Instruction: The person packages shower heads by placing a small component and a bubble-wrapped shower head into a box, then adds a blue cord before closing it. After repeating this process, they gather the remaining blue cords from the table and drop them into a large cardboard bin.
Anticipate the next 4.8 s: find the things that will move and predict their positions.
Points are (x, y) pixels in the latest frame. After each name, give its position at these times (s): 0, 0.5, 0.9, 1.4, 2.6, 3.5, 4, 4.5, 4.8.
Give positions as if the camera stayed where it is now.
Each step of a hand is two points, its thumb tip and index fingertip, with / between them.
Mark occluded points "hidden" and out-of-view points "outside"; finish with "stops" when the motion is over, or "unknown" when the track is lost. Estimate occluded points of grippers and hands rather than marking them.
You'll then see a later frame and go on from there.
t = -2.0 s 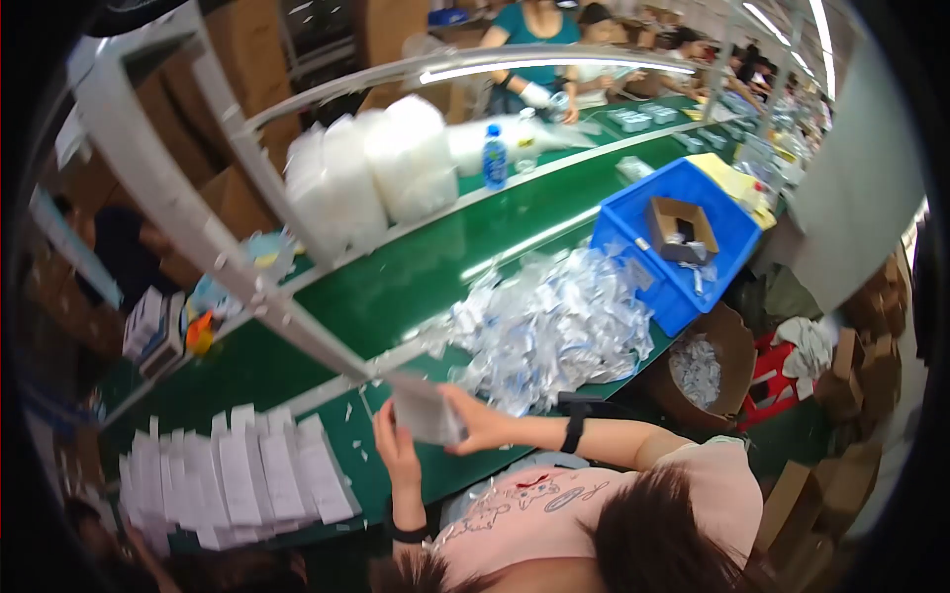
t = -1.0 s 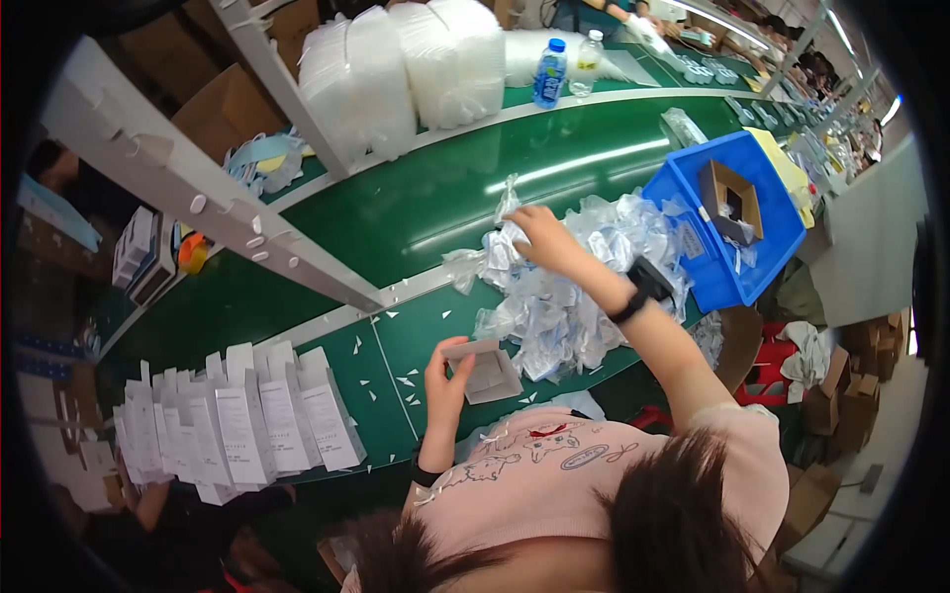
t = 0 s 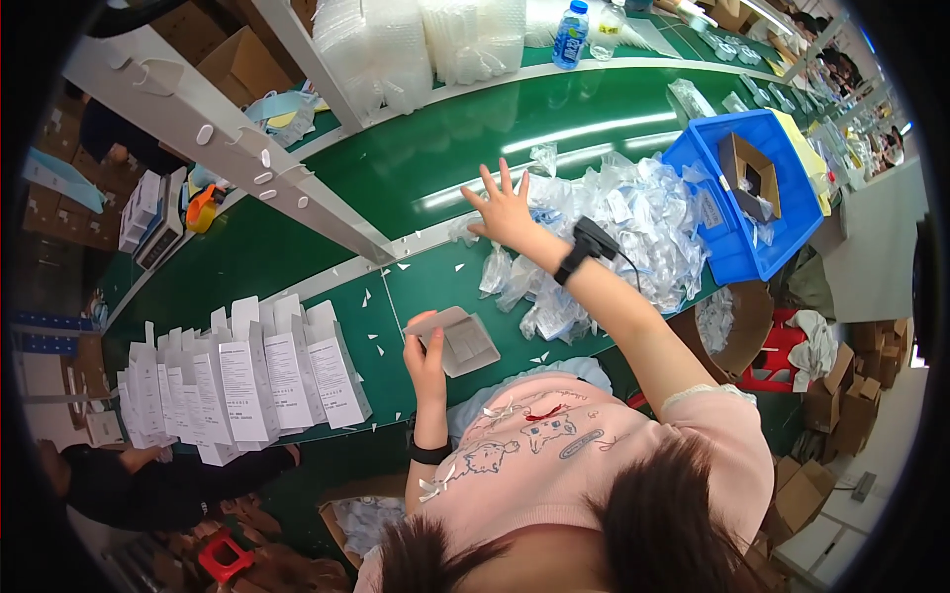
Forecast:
white product box: (459, 341) (473, 340) (475, 347) (476, 340) (475, 339) (479, 195) (461, 176) (426, 221) (414, 234)
bubble-wrapped shower head: (690, 101) (690, 101) (690, 101) (690, 101) (690, 101) (633, 122) (545, 87) (481, 175) (415, 227)
left hand: (439, 327)/(435, 314) (432, 325)/(428, 312) (428, 326)/(418, 309) (412, 353)/(395, 327) (472, 379)/(411, 331) (489, 274)/(444, 237) (493, 259)/(439, 242) (487, 274)/(430, 268) (489, 274)/(435, 271)
right hand: (482, 223)/(478, 195) (537, 212)/(550, 190) (522, 282)/(512, 261) (649, 309)/(672, 297) (673, 290)/(690, 283) (630, 124)/(635, 99) (558, 84)/(566, 60) (492, 203)/(540, 169) (467, 254)/(462, 224)

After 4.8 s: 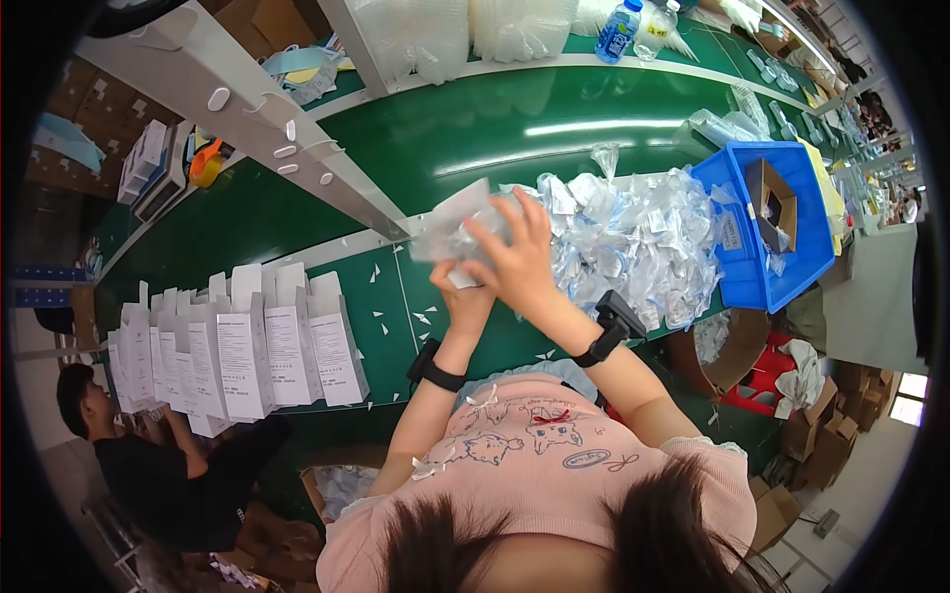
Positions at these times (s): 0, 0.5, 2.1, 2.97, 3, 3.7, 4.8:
white product box: (457, 237) (390, 307) (390, 325) (465, 71) (451, 69) stops
white product box: (337, 344) (337, 344) (337, 344) (366, 324) (378, 328) (433, 302) (469, 255)
bubble-wrapped shower head: (463, 233) (406, 313) hidden (466, 70) (452, 68) stops
bubble-wrapped shower head: hidden hidden (674, 128) (674, 128) (674, 128) (647, 113) (476, 260)
small bag with blue cord: hidden (521, 194) (441, 277) hidden hidden hidden hidden
left hand: (508, 265)/(453, 257) (461, 306)/(422, 280) (420, 274)/(411, 279) (394, 351)/(356, 319) (407, 355)/(368, 323) (446, 315)/(410, 270) (494, 290)/(444, 265)
right hand: (492, 246)/(493, 216) (529, 195)/(515, 180) (463, 301)/(447, 277) (475, 132)/(500, 84) (491, 145)/(506, 104) (642, 116)/(636, 85) (553, 183)/(552, 165)

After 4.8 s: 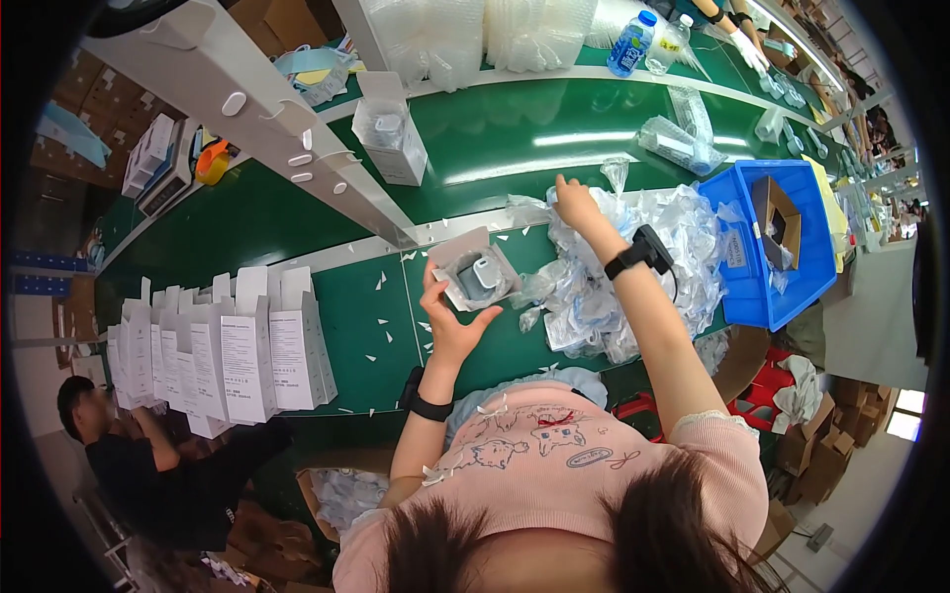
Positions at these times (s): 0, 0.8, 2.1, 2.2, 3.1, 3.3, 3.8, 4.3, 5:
white product box: (473, 273) (463, 273) (471, 210) (472, 138) (332, 116) stops
white product box: (298, 347) (298, 347) (307, 342) (352, 345) (459, 260) (471, 237) (446, 229) (442, 261) (429, 261)
bubble-wrapped shower head: (678, 145) (678, 145) (678, 145) (678, 145) (580, 114) (592, 106) (467, 233) (450, 259) hidden
small bag with blue cord: (546, 211) (514, 253) (478, 208) (477, 137) (454, 89) stops
small bag with blue cord: hidden hidden hidden hidden hidden hidden (569, 192) (561, 200) (436, 272)
left hand: (496, 305)/(448, 280) (451, 267)/(442, 269) (330, 368)/(313, 327) (373, 377)/(357, 333) (471, 294)/(434, 239) (490, 271)/(451, 237) (483, 268)/(431, 262) (462, 284)/(431, 264) (430, 263)/(422, 267)
right hand: (555, 198)/(555, 180) (555, 237)/(545, 224) (491, 240)/(489, 173) (491, 170)/(499, 106) (601, 146)/(581, 99) (588, 109)/(616, 64) (494, 232)/(492, 201) (570, 200)/(564, 185) (474, 289)/(459, 279)

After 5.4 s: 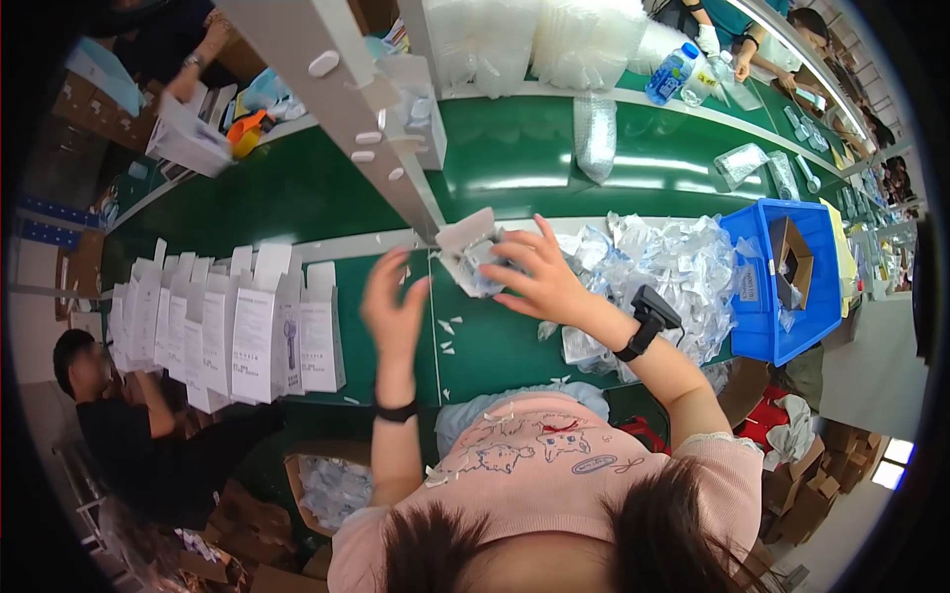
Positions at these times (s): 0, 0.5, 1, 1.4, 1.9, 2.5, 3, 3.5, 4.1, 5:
white product box: (472, 254) (516, 142) (260, 163) stops
white product box: (319, 334) (378, 341) (422, 348) (494, 265) (490, 237) (489, 255) (487, 255) (481, 254) (481, 256) (535, 117)
white product box: (263, 329) (263, 329) (263, 329) (263, 329) (263, 329) (263, 329) (263, 329) (263, 329) (256, 333) (481, 354)
bubble-wrapped shower head: (595, 136) (595, 136) (560, 139) (571, 141) (528, 190) (492, 266) (490, 271) (485, 266) (479, 259) hidden
small bag with blue cord: (479, 262) (523, 132) (480, 83) (480, 83) (480, 83) (480, 83) hidden hidden hidden hidden
small bag with blue cord: hidden hidden hidden hidden hidden (560, 231) (545, 247) (510, 267) (485, 279) (535, 118)
left hand: (421, 283)/(404, 263) (396, 372)/(370, 333) (430, 347)/(394, 316) (498, 310)/(475, 252) (528, 268)/(480, 245) (494, 275)/(476, 265) (476, 254)/(459, 255) (472, 251)/(457, 254) (282, 337)/(252, 295) (490, 367)/(476, 306)
right hand: (502, 300)/(488, 261) (513, 177)/(528, 130) (537, 151)/(544, 108) (560, 129)/(588, 103) (524, 218)/(561, 185) (565, 246)/(564, 220) (542, 256)/(545, 223) (513, 261)/(517, 242) (496, 297)/(510, 224) (629, 155)/(608, 128)

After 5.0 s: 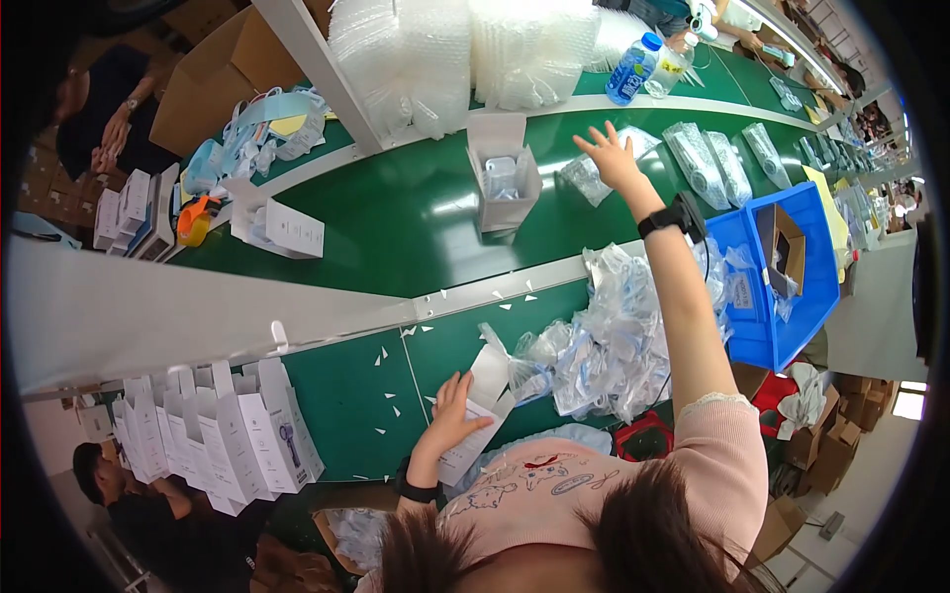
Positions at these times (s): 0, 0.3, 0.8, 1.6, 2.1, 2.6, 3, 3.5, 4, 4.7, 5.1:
white product box: (475, 415) (447, 372) (441, 336) (433, 398) (431, 399) (429, 395) (419, 429) (473, 335) (507, 160) (453, 205) (453, 205)
white product box: (282, 433) (282, 433) (282, 433) (282, 433) (282, 433) (282, 433) (282, 433) (334, 423) (434, 421) (449, 355) (436, 395)
bubble-wrapped shower head: (606, 166) (611, 175) (487, 584) (446, 456) (440, 462) hidden hidden hidden hidden hidden hidden
bubble-wrapped shower head: (693, 163) (693, 163) (693, 163) (693, 163) (693, 163) (693, 163) (693, 163) (693, 163) (693, 163) (574, 209) (564, 385)
small bag with blue cord: (522, 374) (522, 374) (522, 374) (514, 376) (447, 386) (439, 408) (425, 434) (476, 333) (507, 148) (447, 202) (447, 202)
left hand: (487, 425)/(462, 369) (468, 399)/(419, 345) (491, 348)/(437, 336) (451, 400)/(432, 397) (430, 383)/(413, 386) (428, 381)/(414, 382) (366, 403)/(341, 398) (359, 448)/(311, 422) (423, 402)/(392, 377) (484, 383)/(408, 364) (471, 403)/(413, 371)
right hand: (600, 171)/(573, 143) (600, 172)/(584, 149) (537, 249)/(557, 212) (538, 387)/(525, 375) (469, 399)/(452, 395) (465, 406)/(451, 400) (478, 415)/(455, 404) (485, 344)/(492, 263) (533, 183)/(544, 114) (570, 174)/(576, 122) (585, 295)/(589, 234)

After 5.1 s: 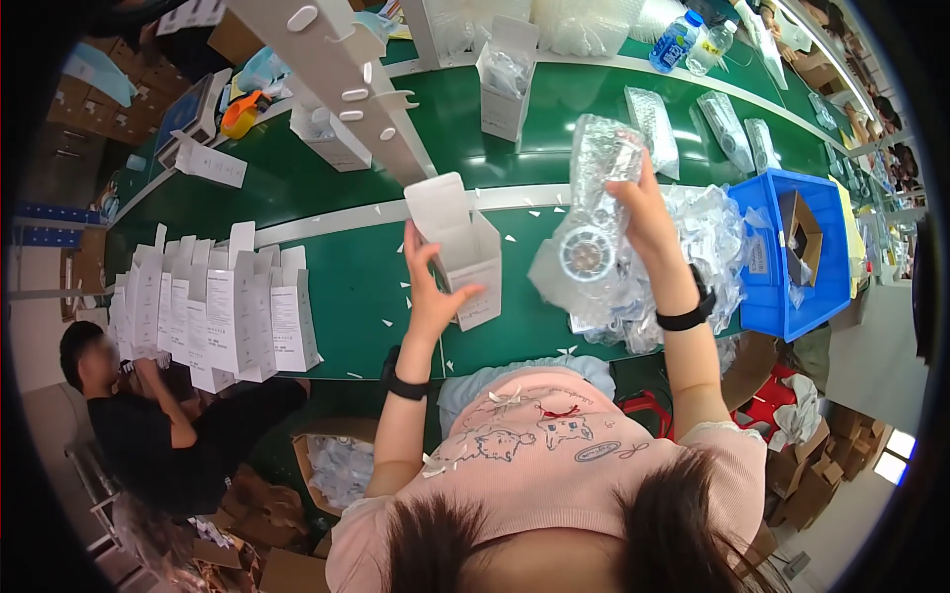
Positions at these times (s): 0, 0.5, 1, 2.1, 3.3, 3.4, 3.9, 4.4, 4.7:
white product box: (460, 252) (478, 247) (482, 263) (465, 263) (443, 69) stops
white product box: (292, 317) (292, 317) (292, 317) (292, 317) (428, 325) (427, 328) (464, 246) (481, 232) (474, 223)
bubble-wrapped shower head: (594, 219) (534, 216) (486, 273) (473, 259) hidden hidden hidden hidden hidden
bubble-wrapped shower head: (652, 130) (652, 130) (652, 130) (652, 130) (652, 130) (652, 130) (525, 125) (537, 165) (536, 175)
small bag with blue cord: hidden hidden (553, 273) (480, 282) (449, 59) stops
left hand: (487, 291)/(439, 238) (511, 279)/(465, 254) (499, 288)/(457, 257) (465, 252)/(453, 258) (440, 326)/(405, 284) (439, 327)/(404, 287) (477, 281)/(441, 229) (518, 261)/(461, 229) (515, 260)/(458, 237)
right hand: (613, 180)/(619, 135) (546, 215)/(579, 178) (568, 270)/(560, 252) (505, 286)/(500, 264) (496, 122)/(498, 71) (505, 130)/(502, 79) (534, 122)/(536, 94) (538, 171)/(574, 135) (550, 185)/(588, 142)

